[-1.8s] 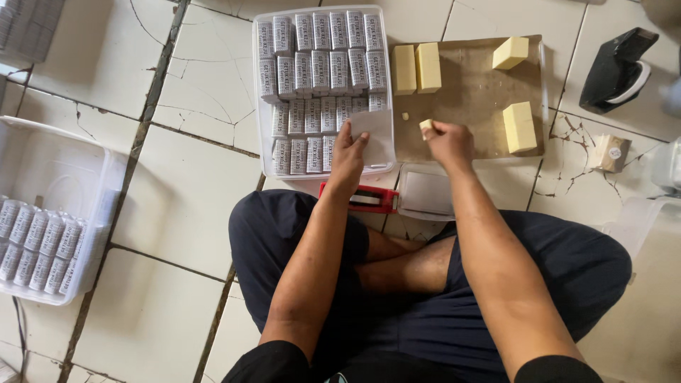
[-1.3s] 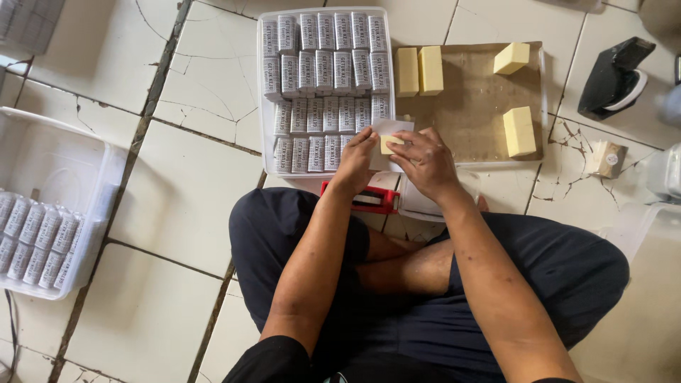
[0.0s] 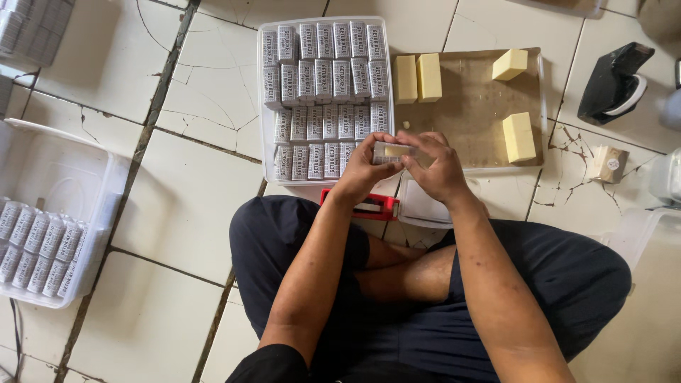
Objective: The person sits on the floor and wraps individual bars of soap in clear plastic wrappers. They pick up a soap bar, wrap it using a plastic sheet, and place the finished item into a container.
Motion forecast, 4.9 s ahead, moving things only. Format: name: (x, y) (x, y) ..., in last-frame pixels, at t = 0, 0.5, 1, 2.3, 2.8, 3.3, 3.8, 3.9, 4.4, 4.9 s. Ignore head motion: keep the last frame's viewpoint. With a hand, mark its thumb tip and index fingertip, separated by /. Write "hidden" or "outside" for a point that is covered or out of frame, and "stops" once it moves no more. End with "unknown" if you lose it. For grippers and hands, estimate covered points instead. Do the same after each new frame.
printed soap wrapper: (392, 153) (387, 153) (391, 152) (388, 148) (396, 152) (403, 154) (396, 148) (394, 144) (404, 148) (348, 120)
left hand: (401, 166)/(392, 140) (400, 158)/(390, 139) (397, 157)/(390, 139) (388, 153)/(381, 137) (396, 158)/(389, 141) (407, 164)/(398, 146) (393, 154)/(384, 140) (393, 151)/(382, 138) (400, 153)/(393, 134) (359, 125)/(356, 124)
right hand: (400, 158)/(398, 141) (397, 160)/(394, 154) (399, 165)/(395, 156) (413, 213)/(414, 210) (404, 166)/(414, 142) (410, 156)/(422, 136) (399, 160)/(410, 139) (404, 161)/(413, 140) (408, 152)/(409, 147) (419, 200)/(419, 201)

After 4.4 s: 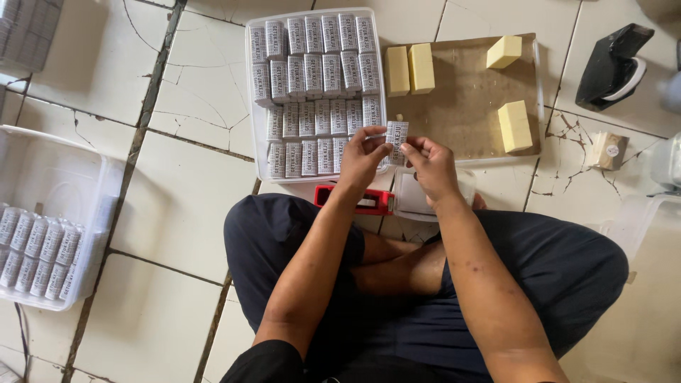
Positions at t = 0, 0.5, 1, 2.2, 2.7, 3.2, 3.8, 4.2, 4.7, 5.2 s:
printed soap wrapper: (396, 141) (340, 114) (336, 115) (336, 115) (336, 115) (336, 115) hidden hidden hidden hidden
printed soap wrapper: hidden hidden (417, 186) (386, 138) (383, 139) (372, 132) (361, 127) (376, 136) (386, 129) (391, 127)
yellow soap bar: (516, 126) (516, 126) (516, 126) (506, 124) (505, 129) (462, 117) (428, 128) (428, 126) (385, 142) (389, 138)
left hand: (393, 147)/(385, 127) (352, 120)/(348, 118) (361, 135)/(356, 119) (381, 136)/(379, 129) (378, 137)/(377, 134) (371, 131)/(365, 122) (361, 127)/(355, 119) (368, 131)/(367, 121) (371, 132)/(368, 125) (396, 150)/(389, 122)
right hand: (400, 145)/(401, 141) (415, 193)/(415, 194) (429, 174)/(423, 171) (516, 148)/(509, 86) (512, 156)/(498, 96) (457, 129)/(477, 90) (431, 133)/(433, 116) (431, 121)/(437, 111) (383, 154)/(380, 146) (397, 156)/(389, 143)

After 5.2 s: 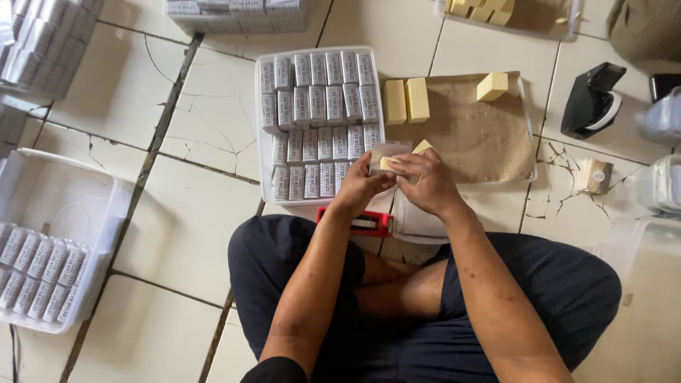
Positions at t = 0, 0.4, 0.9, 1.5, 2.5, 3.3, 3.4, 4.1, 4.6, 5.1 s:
printed soap wrapper: (390, 153) (387, 156) (387, 165) (389, 165) (382, 165) (387, 166) (388, 166) (380, 162) (380, 161) (392, 163)
left hand: (395, 174)/(389, 149) (394, 170)/(383, 146) (393, 175)/(386, 152) (396, 173)/(386, 151) (393, 170)/(384, 154) (388, 170)/(383, 153) (387, 171)/(383, 155) (381, 167)/(374, 151) (381, 168)/(374, 152) (393, 171)/(387, 155)
right hand: (397, 180)/(388, 168) (394, 170)/(389, 146) (393, 163)/(395, 155) (394, 170)/(393, 148) (391, 168)/(389, 162) (393, 178)/(392, 157) (392, 177)/(391, 153) (388, 224)/(388, 223) (402, 214)/(406, 217) (406, 174)/(409, 152)

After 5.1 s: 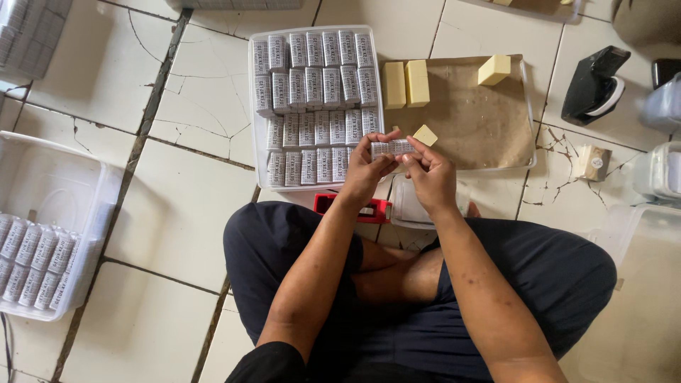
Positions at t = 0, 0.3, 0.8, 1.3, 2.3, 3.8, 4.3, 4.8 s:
printed soap wrapper: (392, 148) (395, 151) (394, 148) (402, 150) (321, 123) stops
printed soap wrapper: hidden hidden hidden hidden (410, 194) (372, 139) (387, 137) (391, 140)
yellow soap bar: (425, 136) (425, 136) (425, 136) (425, 136) (425, 136) (423, 137) (389, 147) (389, 147)
left hand: (392, 156)/(386, 139) (399, 158)/(392, 141) (392, 156)/(383, 139) (396, 174)/(402, 133) (334, 126)/(328, 121) (360, 133)/(361, 125) (372, 137)/(377, 130) (394, 157)/(388, 133)
right hand: (406, 159)/(408, 136) (404, 153)/(411, 131) (393, 149)/(409, 131) (406, 147)/(409, 148) (414, 187)/(414, 187) (420, 137)/(428, 125) (387, 160)/(386, 150) (395, 165)/(389, 153)

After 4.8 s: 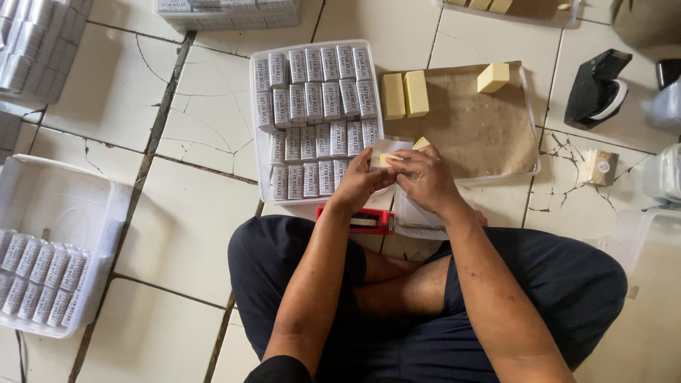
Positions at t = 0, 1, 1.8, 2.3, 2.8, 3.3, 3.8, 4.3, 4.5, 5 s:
printed soap wrapper: (392, 152) (382, 162) (387, 163) (385, 159) (383, 162) (387, 163) (399, 166) (393, 160) (390, 156) (398, 158)
left hand: (395, 169)/(389, 145) (394, 169)/(386, 150) (390, 168)/(385, 149) (386, 164)/(379, 146) (386, 167)/(379, 149) (388, 168)/(381, 151) (404, 172)/(397, 156) (390, 165)/(383, 151) (392, 165)/(381, 142) (395, 175)/(394, 137)
right hand: (396, 177)/(390, 165) (392, 167)/(389, 161) (393, 176)/(391, 168) (392, 222)/(388, 206) (404, 219)/(407, 218) (404, 182)/(405, 169) (407, 166)/(417, 146) (391, 170)/(409, 149) (404, 166)/(413, 163) (413, 164)/(405, 162)

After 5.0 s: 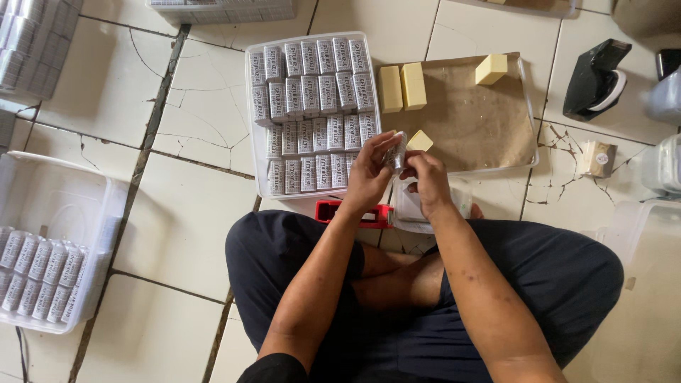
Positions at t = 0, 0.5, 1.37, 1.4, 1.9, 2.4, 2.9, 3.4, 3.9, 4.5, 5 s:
printed soap wrapper: (395, 152) (386, 151) (316, 133) stops
printed soap wrapper: hidden hidden (419, 190) (420, 178) (367, 141) (375, 152) (383, 148) (382, 153) (386, 156) (378, 156) (378, 156)
yellow soap bar: (420, 141) (420, 141) (420, 141) (420, 141) (417, 143) (406, 137) (386, 157) (386, 153) (388, 153) hidden hidden
left hand: (392, 169)/(391, 131) (383, 152)/(373, 139) (338, 138)/(332, 124) (344, 138)/(338, 123) (361, 141)/(356, 132) (363, 143)/(364, 134) (381, 145)/(380, 131) (392, 163)/(384, 138) (394, 166)/(383, 143) (389, 159)/(380, 142) (390, 159)/(380, 142)
right hand: (410, 158)/(402, 156) (396, 161)/(397, 153) (435, 182)/(433, 180) (435, 177)/(435, 174) (414, 153)/(422, 133) (408, 150)/(411, 131) (385, 175)/(382, 158) (389, 153)/(393, 144) (393, 163)/(393, 133) (388, 161)/(384, 155) (390, 163)/(387, 158)

